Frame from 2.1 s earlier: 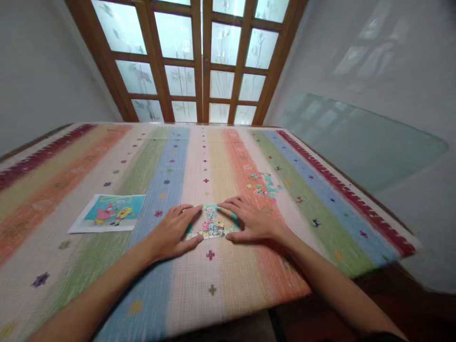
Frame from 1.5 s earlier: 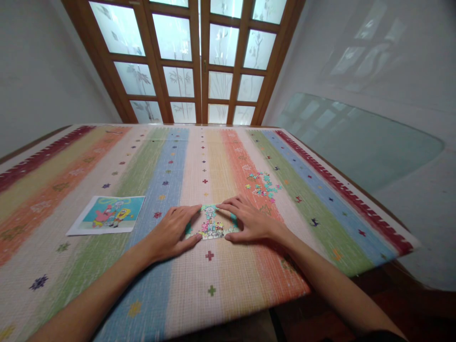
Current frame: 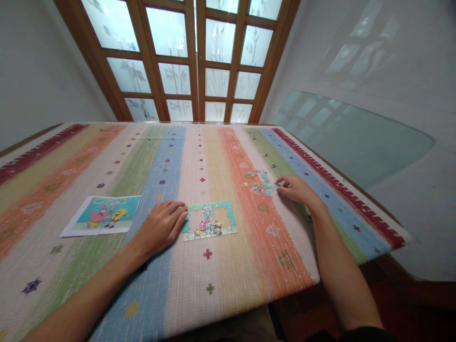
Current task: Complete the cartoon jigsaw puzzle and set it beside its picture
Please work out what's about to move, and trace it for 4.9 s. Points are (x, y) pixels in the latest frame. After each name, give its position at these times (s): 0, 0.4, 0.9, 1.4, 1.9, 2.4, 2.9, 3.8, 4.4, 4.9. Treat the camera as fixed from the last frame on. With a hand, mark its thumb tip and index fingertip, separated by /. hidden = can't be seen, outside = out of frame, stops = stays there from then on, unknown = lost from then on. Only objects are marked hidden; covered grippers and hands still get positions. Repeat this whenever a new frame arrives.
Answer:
light blue patterned jigsaw piece: hidden hidden (259, 183) (259, 183) (253, 182) (215, 212) (211, 215) (213, 217) (214, 217) hidden
left hand: (185, 215)/(187, 213) (185, 216)/(189, 210) (186, 217)/(190, 211) (186, 217)/(190, 211) (188, 218)/(190, 211) (197, 228)/(205, 220) (205, 237)/(212, 220) (207, 239)/(215, 222) stops
right hand: (278, 188)/(274, 185) (277, 188)/(275, 188) (261, 183)/(257, 181) (258, 185)/(257, 185) (251, 181)/(253, 180) (217, 216)/(215, 215) (215, 218)/(214, 219) (220, 221)/(217, 224) (230, 201)/(225, 202) (270, 181)/(264, 176)

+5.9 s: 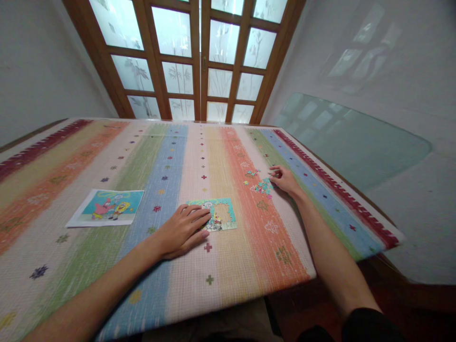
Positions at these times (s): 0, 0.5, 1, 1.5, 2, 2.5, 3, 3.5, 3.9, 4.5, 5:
turquoise jigsaw piece: (270, 173) (250, 183) (217, 208) (215, 210) stops
yellow and turquoise jigsaw piece: (246, 182) (246, 182) (246, 182) (246, 182) (246, 182) (245, 183) (245, 183) (229, 197) (221, 211) stops
left hand: (206, 234)/(213, 219) (206, 234)/(214, 219) (208, 234)/(215, 219) (209, 234)/(215, 220) (209, 235)/(215, 219) (208, 235)/(214, 221) (207, 234)/(214, 220) (193, 216)/(194, 202) (198, 231)/(194, 204) stops
right hand: (269, 178)/(268, 171) (250, 183)/(252, 179) (219, 212)/(218, 210) (218, 212)/(218, 214) (217, 213)/(216, 215) (235, 189)/(232, 189) (246, 184)/(245, 184) (230, 199)/(228, 198) (223, 211)/(222, 214) stops

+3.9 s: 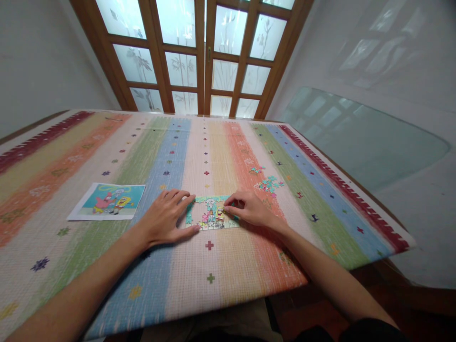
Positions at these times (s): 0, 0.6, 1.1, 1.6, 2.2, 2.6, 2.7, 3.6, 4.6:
pale multicolored jigsaw piece: (257, 185) (257, 185) (257, 185) (257, 185) (257, 185) (258, 186) (259, 185) (227, 214) (225, 216)
right hand: (226, 208)/(224, 211) (225, 208)/(226, 212) (224, 209)/(226, 211) (223, 205)/(225, 209) (262, 187)/(261, 187) (261, 188)/(262, 188) (261, 187)/(262, 187) (229, 214)/(231, 215) (227, 216)/(226, 216)

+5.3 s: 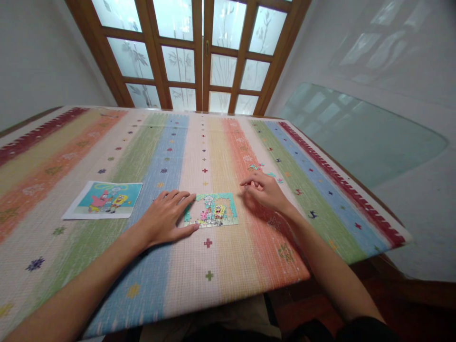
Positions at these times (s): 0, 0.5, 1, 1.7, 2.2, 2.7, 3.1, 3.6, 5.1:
teal jigsaw piece: hidden (274, 179) (269, 178) (233, 203) (227, 210) stops
right hand: (247, 186)/(241, 187) (278, 181)/(272, 180) (271, 180)/(264, 179) (236, 205)/(234, 205) (233, 214)/(228, 215) (231, 212)/(229, 215) (232, 213)/(230, 214) (234, 209)/(230, 212) (232, 212)/(229, 207)

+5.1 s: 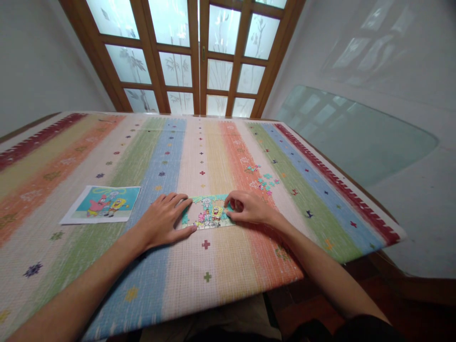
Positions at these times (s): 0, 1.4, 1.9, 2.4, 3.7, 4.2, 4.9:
pink and teal jigsaw piece: (250, 169) (250, 169) (250, 169) (250, 170) (247, 179) (240, 189) (206, 210)
left hand: (194, 227)/(192, 204) (198, 231)/(200, 205) (192, 212)/(188, 212) (180, 204)/(187, 200) (185, 207)/(187, 203) (186, 208)/(188, 203) (205, 218)/(205, 209)
right hand: (230, 213)/(226, 209) (227, 203)/(217, 201) (254, 176)/(250, 172) (255, 175)/(251, 169) (248, 182)/(245, 181) (242, 186)/(244, 186) (213, 215)/(208, 209)

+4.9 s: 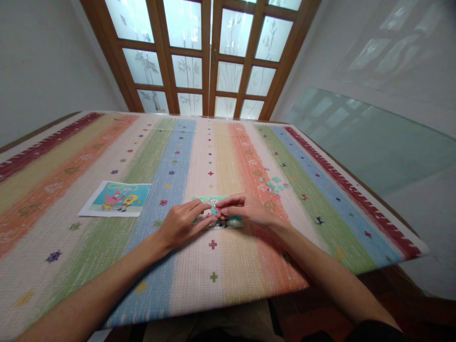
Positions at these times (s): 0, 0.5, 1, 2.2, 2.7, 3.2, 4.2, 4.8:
pink and teal jigsaw piece: (214, 210) (200, 204) (202, 204) (206, 206) stops
pink and white jigsaw piece: hidden hidden hidden hidden (268, 189) (264, 187) (260, 194) (255, 196)
left hand: (212, 218)/(212, 209) (202, 207)/(202, 202) (203, 208)/(204, 205) (203, 207)/(206, 206) (202, 207)/(205, 206) (199, 206)/(205, 204) stops
right hand: (221, 215)/(216, 209) (224, 208)/(220, 207) (229, 204)/(226, 205) (257, 188)/(255, 188) (267, 192)/(265, 192) (265, 188)/(264, 193) (260, 196)/(261, 197) (255, 196)/(256, 198)

